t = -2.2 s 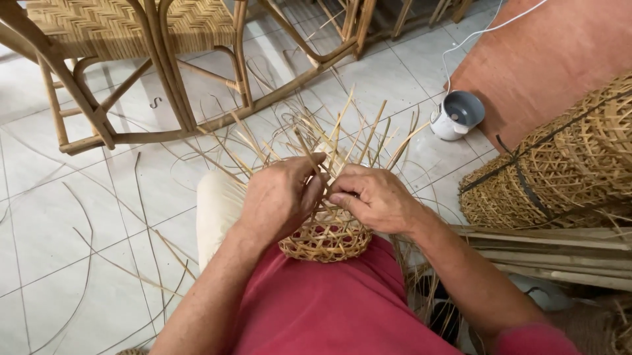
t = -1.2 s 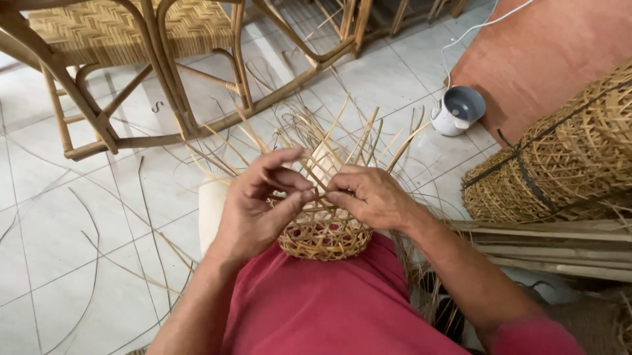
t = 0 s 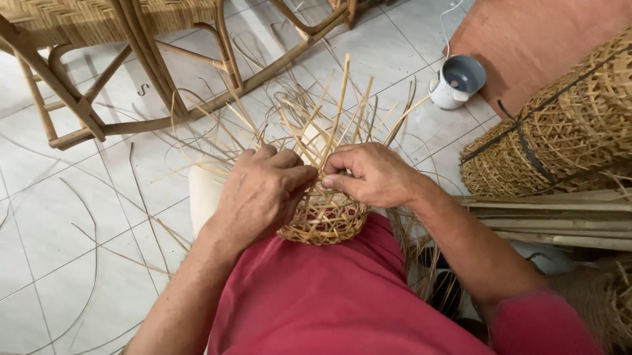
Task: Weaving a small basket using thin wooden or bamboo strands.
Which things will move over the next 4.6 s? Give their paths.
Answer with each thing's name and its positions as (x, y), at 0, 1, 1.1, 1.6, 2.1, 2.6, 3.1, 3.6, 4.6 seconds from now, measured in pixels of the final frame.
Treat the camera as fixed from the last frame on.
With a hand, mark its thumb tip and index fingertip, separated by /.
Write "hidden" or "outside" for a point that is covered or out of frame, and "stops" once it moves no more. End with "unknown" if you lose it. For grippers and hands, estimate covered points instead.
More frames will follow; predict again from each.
left hand: (313, 180)/(310, 177) (306, 184)/(319, 180) (306, 183)/(319, 179) (304, 183)/(317, 179) (302, 186)/(315, 182) (311, 182)/(321, 178) (283, 192)/(293, 180) (297, 165)/(286, 166) (272, 149)/(268, 162)
right hand: (329, 177)/(334, 187) (328, 185)/(331, 178) (328, 182)/(330, 178) (333, 179)/(329, 174) (361, 147)/(361, 118) (341, 172)/(328, 170) (329, 181)/(328, 188) stops

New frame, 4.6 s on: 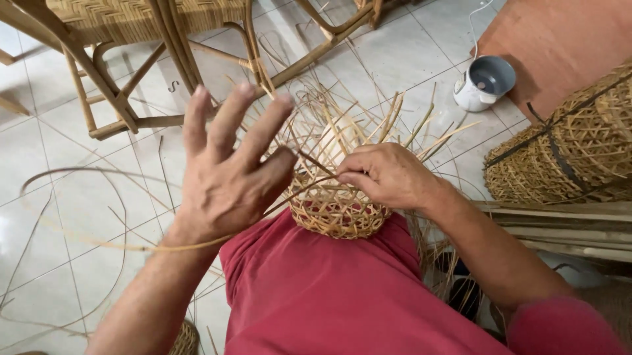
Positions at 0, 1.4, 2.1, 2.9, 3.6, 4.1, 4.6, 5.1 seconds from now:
small partly woven basket: (338, 202) (354, 199) (346, 200) stops
left hand: (289, 141)/(284, 154) (336, 174)/(329, 164) (332, 173)/(335, 172) (340, 182)/(333, 185) (337, 184)/(323, 188) (334, 177)/(331, 182) (340, 182)/(324, 181) (338, 174)/(331, 176)
right hand: (345, 177)/(343, 180) (359, 185)/(364, 187) (347, 182)/(367, 181) (352, 189)/(356, 182) (359, 184)/(359, 183) (351, 194)/(356, 180) (343, 187)/(353, 179) (354, 181)/(357, 184)

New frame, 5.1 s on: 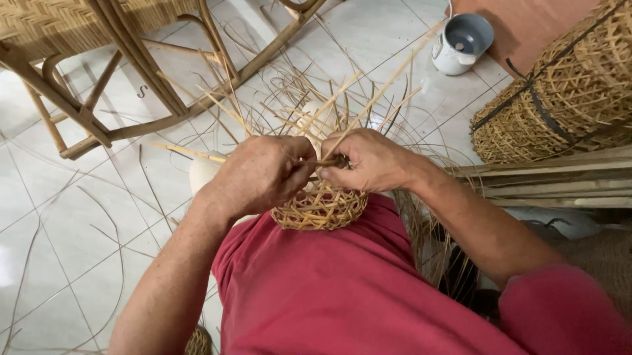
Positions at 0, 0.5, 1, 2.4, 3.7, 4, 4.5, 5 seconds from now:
left hand: (306, 168)/(301, 170) (300, 167)/(304, 162) (304, 173)/(309, 165) (302, 174)/(298, 179) (304, 178)/(306, 171) (306, 182)/(310, 177) (295, 172)/(310, 166) (283, 168)/(303, 161)
right hand: (326, 172)/(331, 174) (317, 177)/(324, 172) (322, 179)/(327, 177) (319, 190)/(318, 179) (314, 167)/(329, 175) (321, 165)/(333, 178) (327, 165)/(335, 179) (345, 160)/(341, 145)

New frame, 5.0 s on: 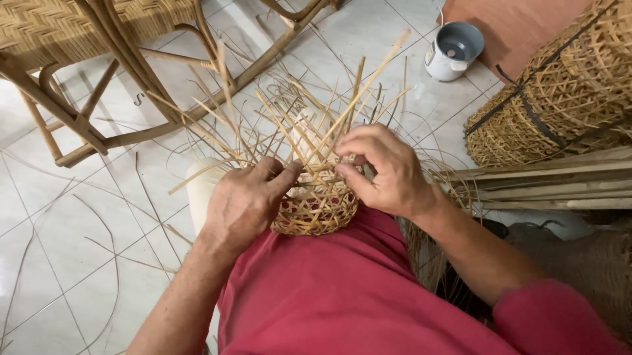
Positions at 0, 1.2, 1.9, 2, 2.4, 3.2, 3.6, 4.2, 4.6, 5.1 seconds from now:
left hand: (277, 173)/(297, 165) (278, 193)/(282, 176) (275, 144)/(269, 154) (286, 146)/(277, 151) (285, 184)/(296, 166) (293, 168)/(283, 165) (293, 185)/(297, 175) (296, 176)/(291, 179) (300, 184)/(297, 182) (304, 183)/(301, 185)
right hand: (338, 165)/(334, 150) (327, 163)/(326, 174) (316, 170)/(328, 176) (320, 168)/(325, 174) (321, 174)/(313, 177) (320, 189)/(321, 187) (331, 184)/(334, 183) (319, 185)/(331, 178) (325, 188)/(333, 179) (325, 186)/(336, 180)

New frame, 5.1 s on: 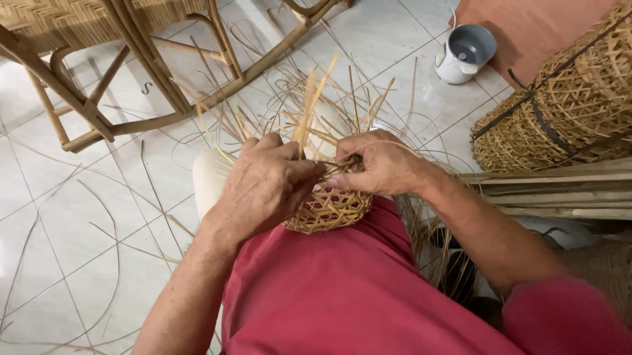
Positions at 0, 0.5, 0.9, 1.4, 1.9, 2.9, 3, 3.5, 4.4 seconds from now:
left hand: (314, 177)/(312, 179) (315, 170)/(326, 160) (321, 174)/(324, 169) (319, 178)/(328, 169) (319, 175)/(323, 166) (326, 172)/(326, 163) (326, 173)/(325, 167) (327, 173)/(326, 170) (299, 186)/(308, 170)
right hand: (334, 181)/(345, 175) (332, 171)/(341, 178) (338, 163)/(344, 174) (344, 178)/(351, 175) (351, 160)/(349, 168) (353, 153)/(336, 156) (352, 154)/(335, 158) (351, 164)/(343, 168) (343, 163)/(333, 164)

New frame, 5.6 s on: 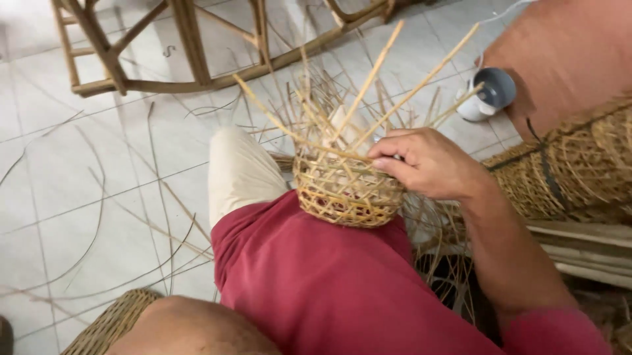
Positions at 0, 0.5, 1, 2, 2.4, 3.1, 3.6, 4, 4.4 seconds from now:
small partly woven basket: (349, 183) (352, 176) (355, 172) (356, 191) stops
right hand: (377, 161)/(376, 169) (387, 158)/(378, 154) (384, 156)/(375, 155) (373, 164)/(377, 171) (362, 170)/(363, 175) (359, 169)/(363, 172) (357, 171)/(365, 172) (357, 170)/(365, 170) (360, 170)/(357, 168)

